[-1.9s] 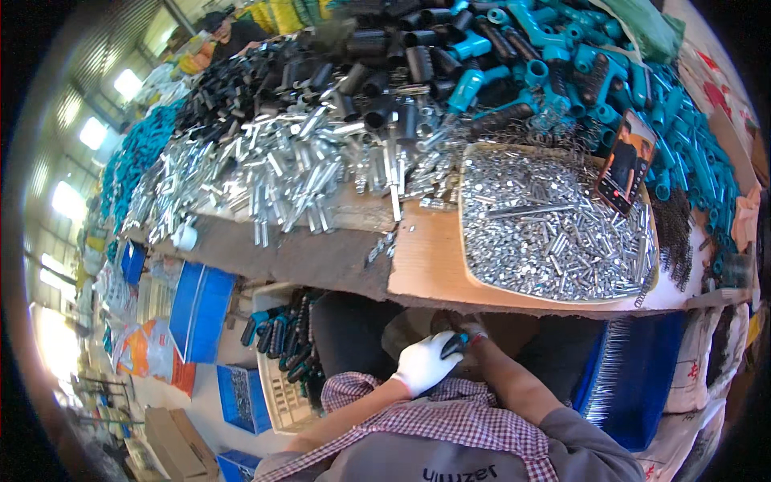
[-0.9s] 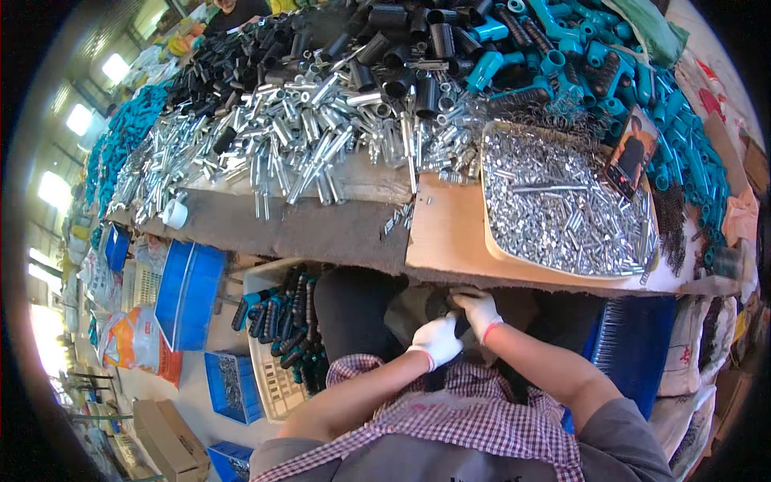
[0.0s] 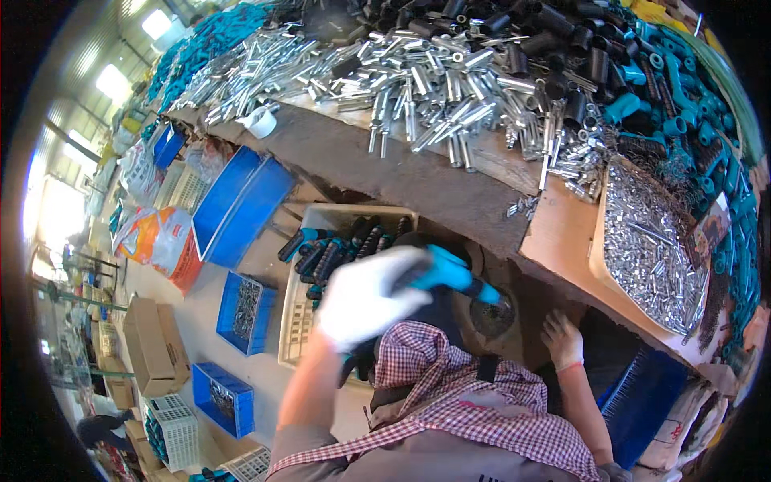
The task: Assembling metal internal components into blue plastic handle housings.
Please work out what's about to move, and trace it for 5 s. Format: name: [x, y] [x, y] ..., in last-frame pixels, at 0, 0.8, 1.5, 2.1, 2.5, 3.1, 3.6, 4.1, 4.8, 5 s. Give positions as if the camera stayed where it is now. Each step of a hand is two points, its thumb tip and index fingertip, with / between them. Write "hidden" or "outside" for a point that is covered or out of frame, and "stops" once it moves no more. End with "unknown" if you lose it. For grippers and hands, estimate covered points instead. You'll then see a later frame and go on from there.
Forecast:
assembled teal and black tool handle: [438, 270] [306, 246] hidden hidden hidden hidden hidden hidden hidden hidden
slotted metal sleeve: hidden hidden hidden [405, 200] [492, 292] [459, 336] [504, 334] [485, 335] [489, 320] [495, 287]
thin shiny metal tube: hidden hidden hidden [451, 134] [487, 269] [436, 327] [504, 334] [484, 338] [481, 311] [479, 278]
left hand: [424, 301]/[418, 257] [315, 256]/[311, 248] [379, 120]/[360, 106] [417, 223]/[418, 212] [519, 333]/[516, 301] [498, 401]/[505, 350] [528, 377]/[526, 331] [516, 378]/[506, 330] [518, 348]/[497, 300] [502, 289]/[496, 267]
right hand: [561, 317]/[551, 311] [515, 331]/[507, 325] [426, 123]/[426, 122] [435, 165]/[436, 166] [595, 225]/[587, 213] [637, 163]/[640, 166] [702, 204]/[716, 202] [598, 117]/[595, 113] [644, 92]/[648, 93] [646, 97]/[649, 95]

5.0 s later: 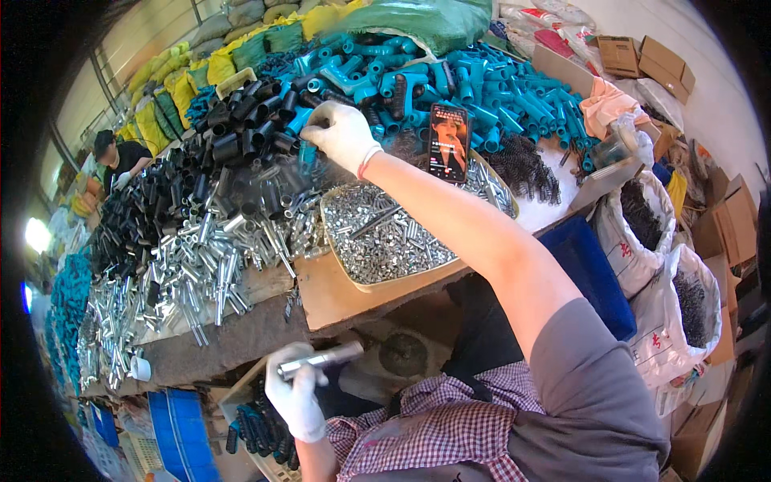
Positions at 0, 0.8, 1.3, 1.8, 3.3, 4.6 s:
slotted metal sleeve: [325, 358] [311, 289] [308, 278] [308, 278] [308, 278] [329, 322]
tangled wire springs: [306, 135] [326, 233] [355, 322] [365, 321] [399, 308] [402, 331]
left hand: [305, 363]/[300, 351] [312, 304]/[261, 261] [338, 329]/[331, 307] [346, 341]/[335, 306] [412, 331]/[379, 294] [313, 338]/[315, 323]
right hand: [305, 135]/[311, 127] [348, 230]/[331, 220] [395, 315]/[371, 301] [394, 334]/[381, 326] [415, 303]/[403, 285] [419, 336]/[404, 328]

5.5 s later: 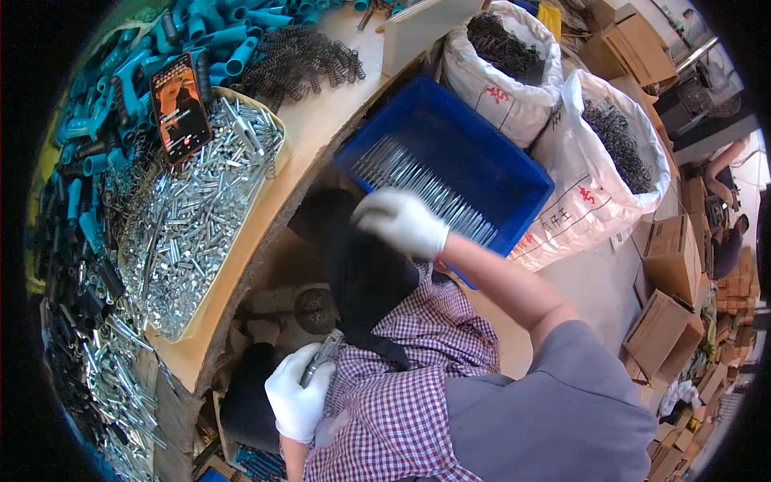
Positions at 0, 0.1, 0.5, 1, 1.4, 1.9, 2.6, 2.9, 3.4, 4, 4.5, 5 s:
slotted metal sleeve: [323, 357] [321, 356] [309, 360] [271, 375] [227, 422] [232, 441] [242, 450] [248, 447] [248, 442] [254, 441] [250, 432] [232, 440]
long metal plunger pin: hidden hidden hidden [365, 200] [273, 382] [266, 390] [243, 373] [253, 386] [252, 380] [265, 397] [260, 399] hidden
left hand: [331, 367]/[318, 350] [325, 371]/[314, 354] [311, 373]/[299, 350] [294, 384]/[274, 360] [260, 417]/[231, 400] [263, 433]/[235, 416] [274, 443]/[248, 427] [282, 439]/[253, 424] [282, 435]/[253, 420] [286, 436]/[263, 419] [279, 426]/[259, 408] [260, 437]/[243, 422]
right hand: [364, 226]/[359, 216] [398, 182]/[396, 175] [391, 179]/[381, 174] [364, 184]/[362, 179] [277, 389]/[264, 376] [271, 389]/[264, 375] [244, 369]/[243, 352] [256, 396]/[254, 381] [258, 392]/[253, 375] [264, 399]/[259, 391] [242, 396]/[243, 401] [121, 275]/[114, 261]

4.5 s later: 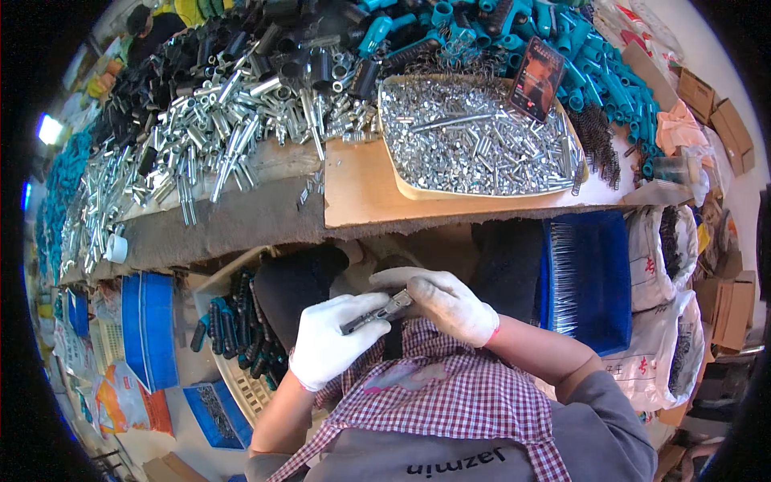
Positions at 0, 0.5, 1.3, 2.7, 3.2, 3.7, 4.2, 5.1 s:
slotted metal sleeve: [379, 312] [347, 301] [364, 299] [375, 339] [448, 304] [423, 296] hidden hidden
teal plastic handle housing: hidden hidden [340, 165] [419, 324] [444, 309] [419, 300] [394, 323] [403, 328]
small metal insert: hidden hidden hidden hidden hidden [521, 157] [410, 313] [418, 319]
left hand: [383, 330]/[379, 301] [347, 323]/[340, 296] [362, 322]/[354, 291] [409, 358]/[396, 309] [437, 344]/[433, 296] [413, 335]/[405, 288] [406, 341]/[399, 304] [402, 352]/[398, 314]
right hand: [412, 281]/[376, 283] [448, 104]/[433, 86] [337, 178]/[345, 154] [436, 326]/[421, 294] [465, 261]/[457, 252] [512, 160]/[514, 157] [427, 320]/[424, 314] [422, 339]/[428, 320]

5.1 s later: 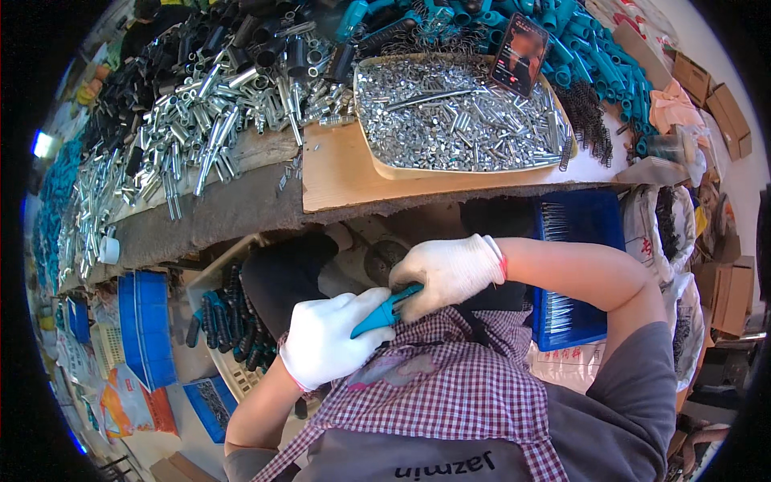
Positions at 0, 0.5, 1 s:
teal plastic handle housing: [385, 311] [389, 287] [392, 283]
small metal insert: [401, 301] [395, 284] [397, 279]
left hand: [386, 335]/[380, 296] [383, 315]/[374, 276] [384, 313]/[373, 267]
right hand: [405, 322]/[413, 302] [457, 151]/[459, 143] [442, 159]/[438, 157]

